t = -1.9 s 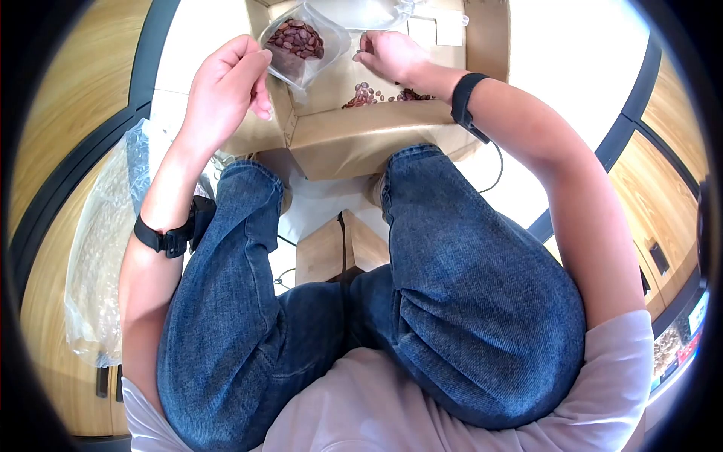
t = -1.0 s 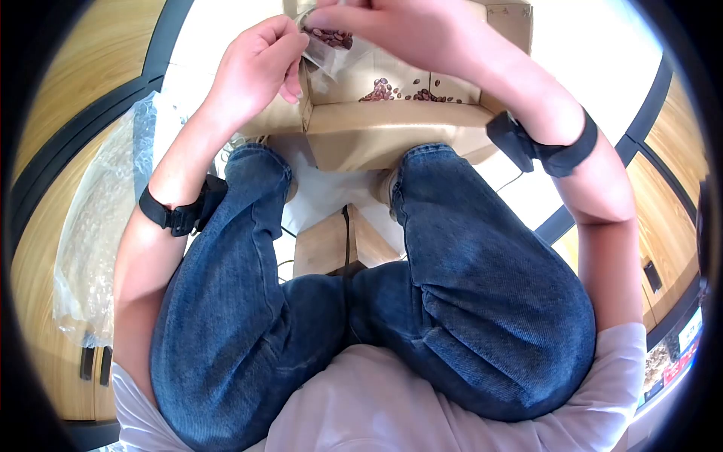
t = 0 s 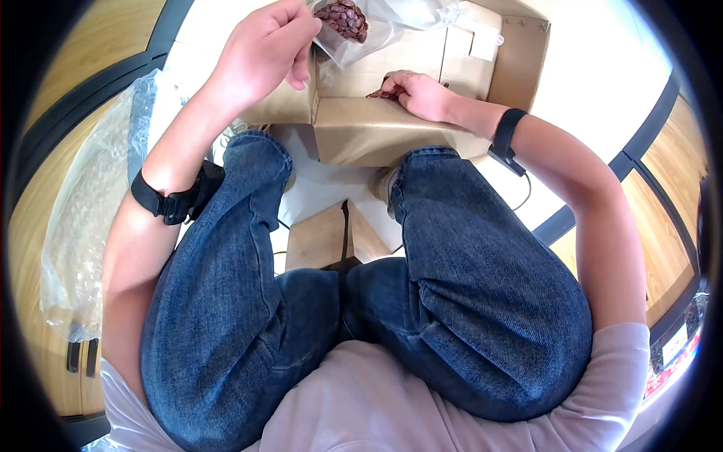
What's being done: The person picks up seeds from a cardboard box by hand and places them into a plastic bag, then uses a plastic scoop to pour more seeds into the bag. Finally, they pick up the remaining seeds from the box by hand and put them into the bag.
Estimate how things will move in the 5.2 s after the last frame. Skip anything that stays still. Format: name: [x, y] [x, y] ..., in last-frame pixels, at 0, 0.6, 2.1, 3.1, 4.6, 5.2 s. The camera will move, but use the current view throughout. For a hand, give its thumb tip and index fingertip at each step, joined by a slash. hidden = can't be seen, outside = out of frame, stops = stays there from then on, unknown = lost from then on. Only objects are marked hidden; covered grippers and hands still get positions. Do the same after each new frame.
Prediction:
handful of brown seeds: [389, 94] [387, 93] hidden hidden [400, 96] [391, 77]
right hand: [402, 91]/[387, 87] [385, 95]/[387, 101] [363, 99]/[352, 93] [411, 97]/[403, 97] [415, 98]/[409, 94] [404, 82]/[428, 95]

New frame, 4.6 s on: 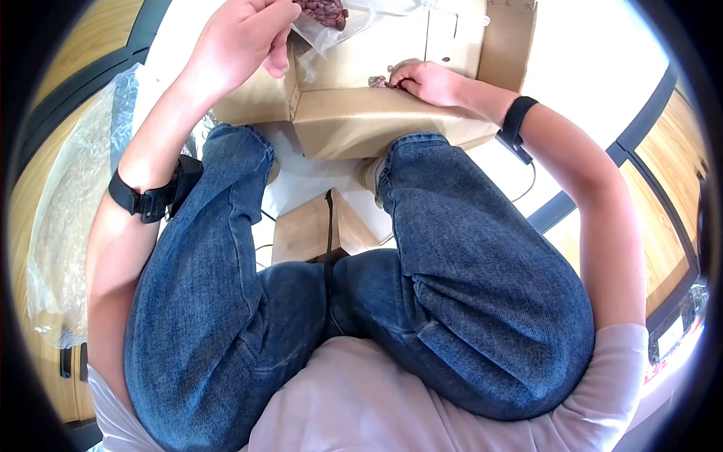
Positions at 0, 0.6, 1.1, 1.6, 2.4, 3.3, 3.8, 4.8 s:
handful of brown seeds: [386, 81] [375, 59] [351, 20] hidden hidden hidden hidden hidden
right hand: [402, 83]/[396, 80] [390, 66]/[416, 80] outside/[336, 9] [401, 50]/[382, 41] [361, 87]/[372, 91] outside/[333, 10] [357, 86]/[332, 84] [399, 79]/[382, 75]

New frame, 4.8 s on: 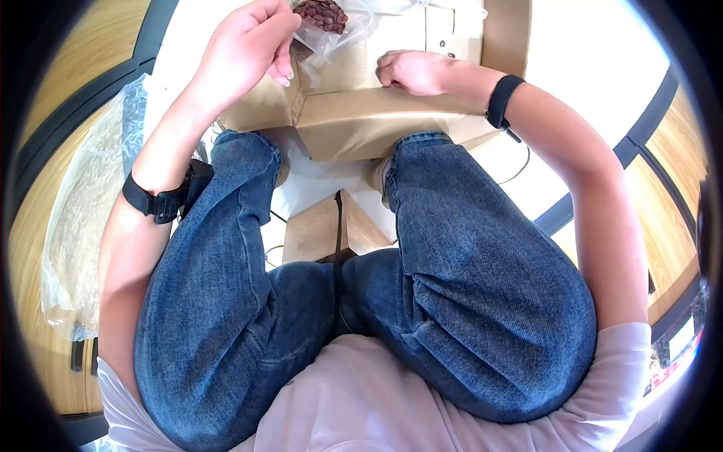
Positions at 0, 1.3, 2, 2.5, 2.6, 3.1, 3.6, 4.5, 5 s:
clear plastic bag of seeds: [328, 23] [322, 24] [311, 24] [315, 24] [314, 24] [308, 23] [328, 19] [316, 23] [318, 23]
left hand: [295, 13]/[285, 33] [289, 14]/[280, 34] [285, 15]/[281, 33] [282, 17]/[274, 37] [280, 15]/[273, 36] [274, 16]/[267, 37] [295, 11]/[286, 33] [283, 14]/[271, 36] [284, 13]/[275, 33]
right hand: [400, 79]/[384, 77] [388, 86]/[401, 89] [333, 5]/[337, 17] [340, 91]/[315, 92] [342, 87]/[313, 91] [448, 55]/[420, 41] [455, 70]/[445, 70] [427, 65]/[424, 71] [421, 62]/[402, 56]

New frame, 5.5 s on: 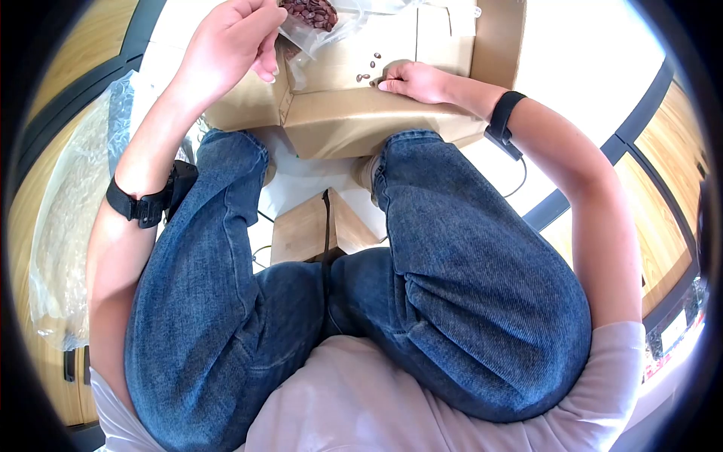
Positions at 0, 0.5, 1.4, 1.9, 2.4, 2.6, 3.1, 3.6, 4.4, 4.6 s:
right hand: [380, 83]/[394, 87] [386, 16]/[429, 31] [377, 61]/[362, 50] [381, 80]/[372, 81] [400, 53]/[395, 54] [404, 62]/[396, 60] [379, 79]/[392, 81] [374, 22]/[402, 43] [368, 80]/[341, 73] [385, 76]/[360, 72]

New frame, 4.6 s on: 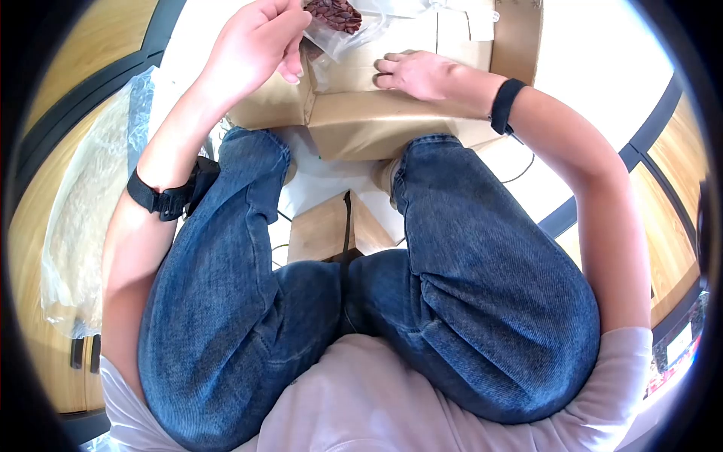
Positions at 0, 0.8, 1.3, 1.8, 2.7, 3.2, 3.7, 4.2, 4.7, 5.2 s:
clear plastic bag of seeds: [340, 21] [347, 23] [344, 24] [343, 24] [341, 26] [338, 24] [342, 24] [341, 27] [344, 28] [348, 35]
right hand: [406, 80]/[382, 76] [433, 84]/[428, 86] [445, 89]/[436, 90] [456, 95]/[447, 93] [413, 35]/[400, 42] [462, 82]/[454, 83] [457, 86]/[450, 82] [456, 70]/[451, 67] [448, 79]/[427, 65] [461, 73]/[450, 59]

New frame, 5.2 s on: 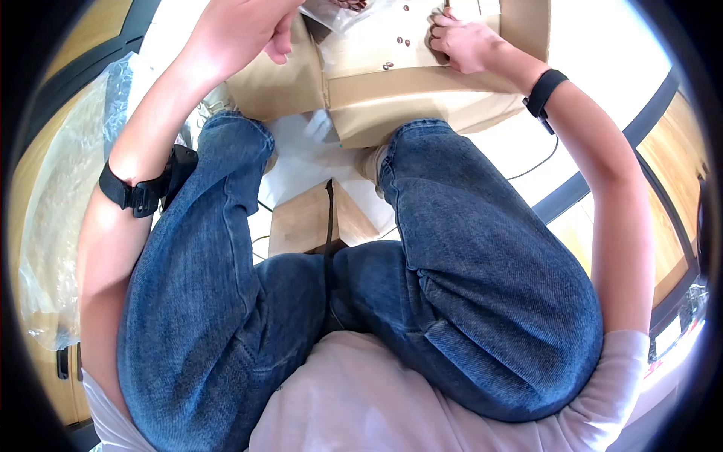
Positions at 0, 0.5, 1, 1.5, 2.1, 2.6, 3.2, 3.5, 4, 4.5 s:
clear plastic bag of seeds: [341, 10] [349, 14] [349, 10] outside [348, 3] [310, 20] [313, 9] [322, 12] [348, 3] outside
left hand: outside/[296, 7] outside/[298, 18] outside/[301, 15] outside/[294, 12] outside/[299, 14] [301, 0]/[288, 18] outside/[285, 18] outside/[297, 16] outside/[311, 8] outside/[328, 2]
right hand: [454, 59]/[443, 44] [461, 48]/[458, 35] [458, 50]/[457, 51] [486, 40]/[478, 34] [463, 36]/[450, 30] [473, 27]/[469, 28] [465, 42]/[466, 40] [475, 27]/[482, 13] [466, 27]/[481, 7] [461, 50]/[454, 50]

